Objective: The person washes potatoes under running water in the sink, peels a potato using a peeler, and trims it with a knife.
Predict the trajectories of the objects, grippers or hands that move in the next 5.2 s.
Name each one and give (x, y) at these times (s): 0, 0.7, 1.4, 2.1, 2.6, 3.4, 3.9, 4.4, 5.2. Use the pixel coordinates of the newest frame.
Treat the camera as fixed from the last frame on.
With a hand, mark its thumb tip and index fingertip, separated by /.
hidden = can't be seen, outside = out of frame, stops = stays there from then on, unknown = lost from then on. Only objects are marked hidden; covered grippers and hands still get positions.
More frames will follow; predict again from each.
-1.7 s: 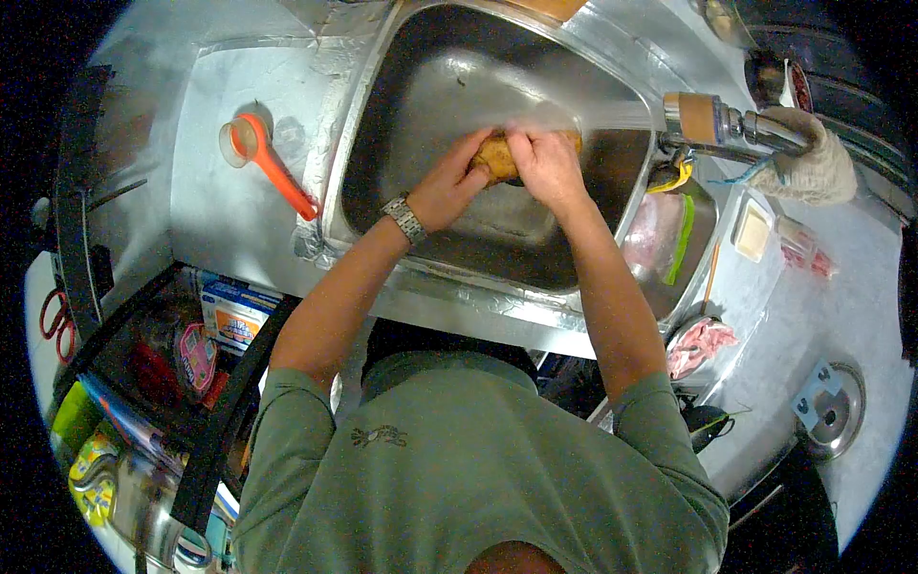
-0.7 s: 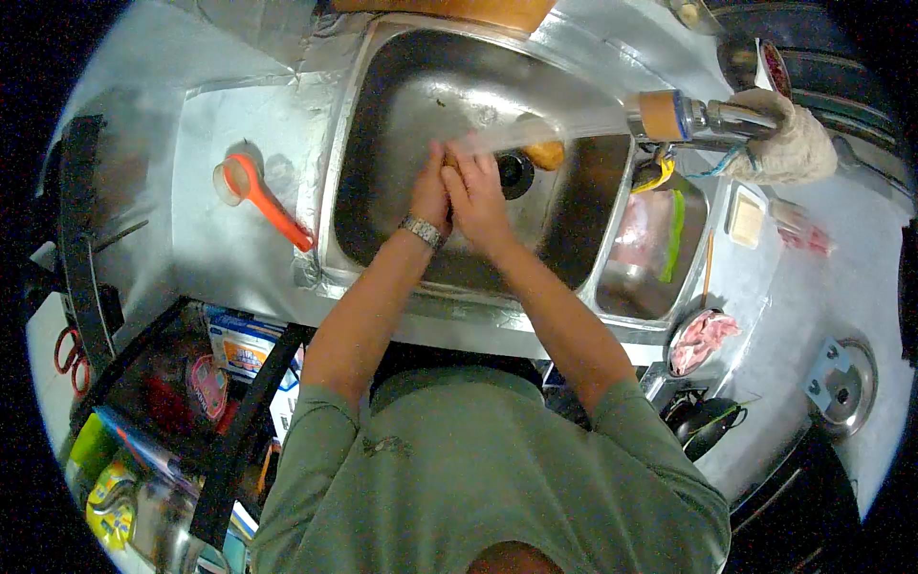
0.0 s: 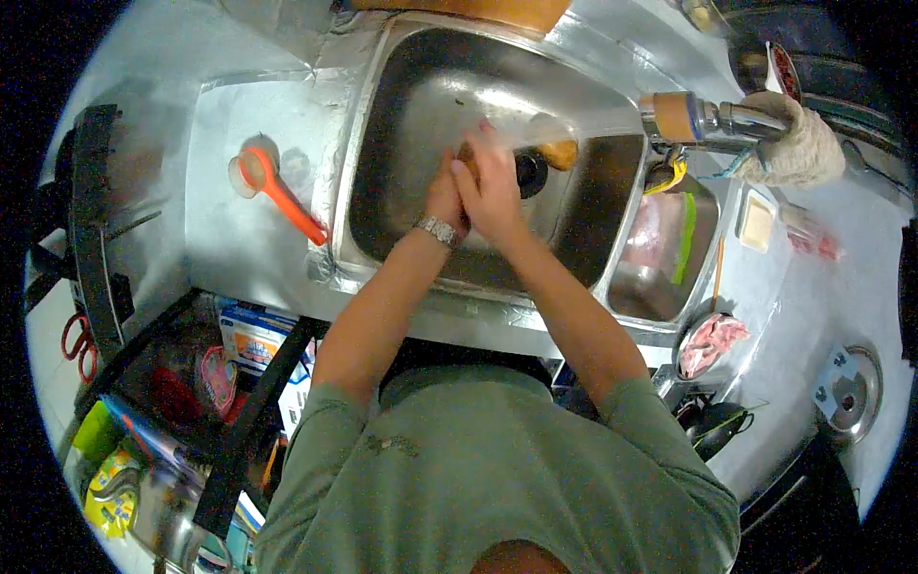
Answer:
potato: (468, 161) (488, 185) (492, 180) (481, 144) (468, 193) (439, 229) (457, 216) (468, 222) (461, 263)
orange peeler with clear peel catcher: (278, 191) (278, 191) (278, 191) (278, 191) (278, 191) (292, 181) (556, 236) (484, 248) (498, 228)
left hand: (448, 148)/(482, 155) (475, 136)/(492, 146) (476, 147)/(503, 161) (457, 116)/(492, 129) (492, 212)/(462, 180) (469, 258)/(431, 221) (420, 182)/(476, 199) (437, 195)/(492, 200) (428, 226)/(479, 238)
right hand: (460, 159)/(479, 129) (489, 141)/(485, 141) (493, 143)/(485, 139) (629, 173)/(633, 144) (568, 214)/(569, 180) (247, 177)/(248, 119) (556, 197)/(550, 179) (456, 307)/(475, 249) (476, 258)/(503, 224)

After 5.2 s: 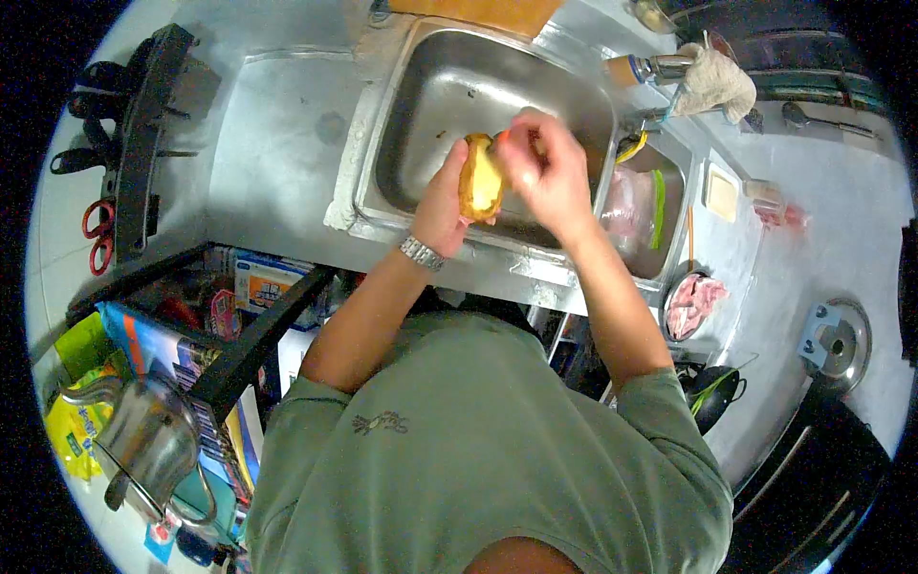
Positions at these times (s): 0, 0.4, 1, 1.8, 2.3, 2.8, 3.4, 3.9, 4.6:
potato: (480, 178) (483, 188) (484, 181) (484, 169) (495, 186) (485, 186) (501, 204) (486, 180) (480, 163)
orange peeler with clear peel catcher: (509, 148) (502, 172) (529, 192) (505, 183) (537, 156) (563, 182) (541, 146) (547, 204) (515, 166)
left hand: (457, 146)/(494, 161) (463, 153)/(493, 160) (462, 146)/(495, 154) (458, 138)/(490, 140) (472, 151)/(505, 160) (457, 151)/(498, 160) (473, 166)/(508, 176) (453, 147)/(487, 153) (459, 133)/(488, 137)
right hand: (501, 145)/(518, 127) (494, 177)/(508, 150) (526, 181)/(535, 162) (500, 184)/(511, 158) (539, 138)/(543, 126) (574, 125)/(560, 126) (537, 147)/(552, 127) (566, 146)/(539, 150) (517, 154)/(525, 135)

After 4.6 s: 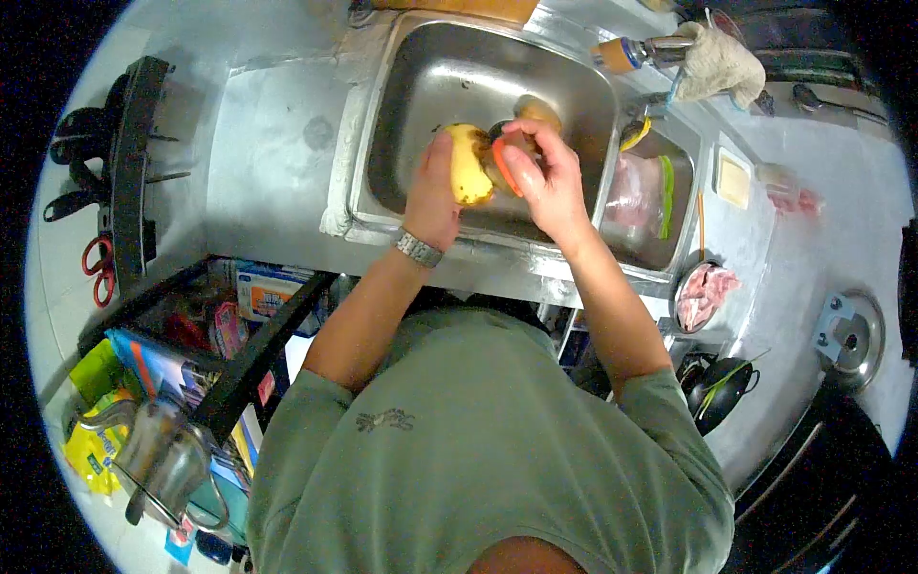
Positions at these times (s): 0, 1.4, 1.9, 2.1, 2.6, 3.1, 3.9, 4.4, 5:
potato: (468, 165) (480, 167) (489, 187) (486, 186) (492, 203) (494, 197) (488, 190) stops
orange peeler with clear peel catcher: (505, 165) (494, 219) (540, 182) (513, 200) (525, 169) (540, 197) (519, 186) (547, 193) (510, 202)
left hand: (442, 135)/(475, 136) (451, 140)/(487, 146) (459, 149)/(500, 160) (462, 150)/(501, 153) (470, 160)/(495, 161) (472, 161)/(501, 169) (472, 151)/(509, 157) (468, 154)/(503, 163) (470, 151)/(512, 162)
right hand: (502, 156)/(511, 134) (482, 232)/(496, 193) (535, 168)/(539, 150) (503, 212)/(518, 175) (516, 177)/(527, 147) (538, 148)/(531, 144) (512, 194)/(526, 160) (553, 141)/(541, 139) (495, 215)/(512, 177)

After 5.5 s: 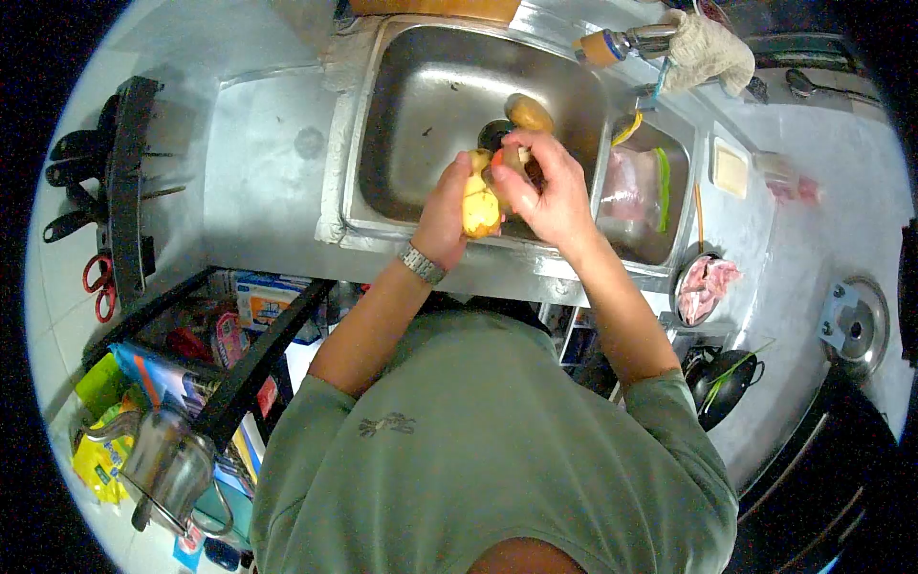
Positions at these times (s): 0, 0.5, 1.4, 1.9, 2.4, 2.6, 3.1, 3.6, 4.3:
potato: (480, 198) (467, 189) (478, 181) (478, 195) (469, 192) (475, 195) (468, 190) (454, 190) (477, 192)
orange peeler with clear peel catcher: (508, 165) (486, 198) (494, 223) (557, 195) (555, 201) (549, 207) (549, 205) (554, 207) (559, 207)
left hand: (460, 156)/(493, 167) (438, 149)/(484, 154) (452, 155)/(490, 160) (447, 159)/(490, 164) (442, 157)/(484, 161) (447, 158)/(488, 162) (439, 157)/(477, 158) (429, 158)/(461, 161) (470, 153)/(483, 158)
right hand: (497, 171)/(513, 143) (475, 206)/(484, 172) (478, 237)/(494, 196) (585, 134)/(546, 138) (588, 141)/(542, 143) (580, 144)/(535, 149) (583, 143)/(531, 149) (586, 153)/(541, 155) (588, 149)/(542, 152)

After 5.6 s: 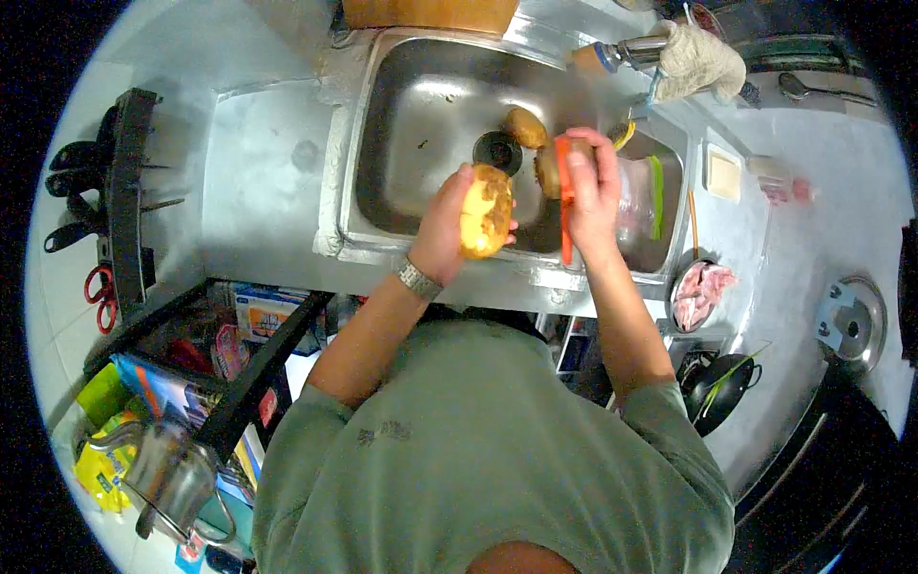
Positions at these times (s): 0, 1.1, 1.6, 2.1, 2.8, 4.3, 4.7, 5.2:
potato: (485, 211) (469, 199) (465, 204) (439, 166) (522, 186) hidden hidden hidden
orange peeler with clear peel catcher: (562, 187) (512, 213) (559, 211) (577, 247) (593, 237) (559, 340) (525, 336) (530, 341)
left hand: (466, 163)/(499, 178) (445, 165)/(480, 171) (446, 168)/(468, 177) (453, 162)/(422, 143) (582, 215)/(588, 207) (546, 268)/(547, 255) (559, 250)/(561, 240) (555, 247)/(557, 238)
right hand: (569, 150)/(569, 134) (505, 215)/(516, 180) (594, 149)/(549, 155) (602, 206)/(577, 198) (566, 253)/(619, 196) (560, 352)/(548, 348) (524, 352)/(517, 349) (531, 353)/(523, 350)

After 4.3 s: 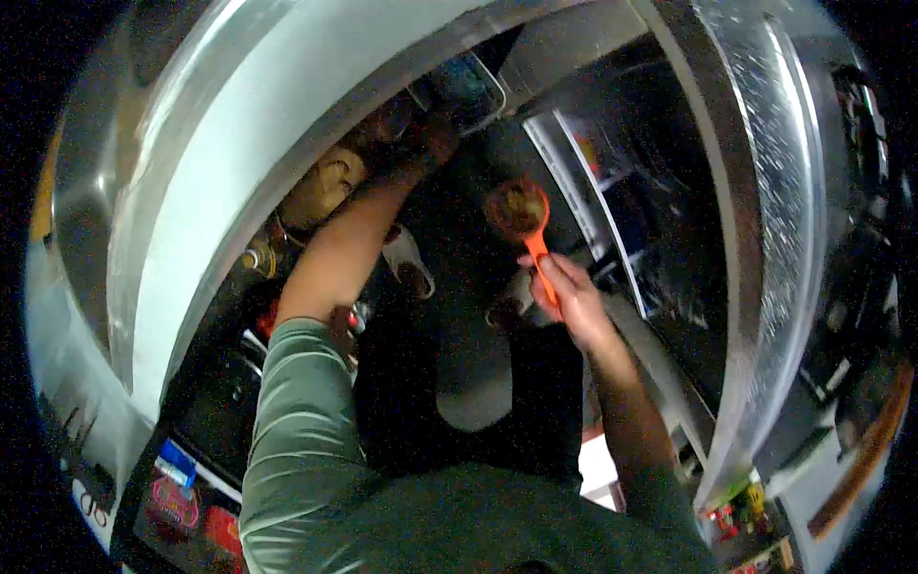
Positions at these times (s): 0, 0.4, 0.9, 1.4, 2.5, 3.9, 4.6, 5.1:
orange peeler with clear peel catcher: (531, 234) (507, 252) (514, 257) (513, 257) (514, 247) hidden (489, 123) (521, 134)
left hand: (459, 124)/(451, 108) (472, 86)/(467, 72) (457, 88)/(453, 76) (445, 83)/(448, 73) (394, 118)/(400, 101) (408, 136)/(399, 122) (422, 143)/(415, 127) (437, 158)/(433, 143)
right hand: (544, 259)/(522, 262) (520, 281)/(510, 283) (524, 280)/(515, 281) (518, 286)/(511, 288) (520, 276)/(515, 277) (495, 117)/(499, 107) (487, 130)/(493, 120) (533, 153)/(509, 159)

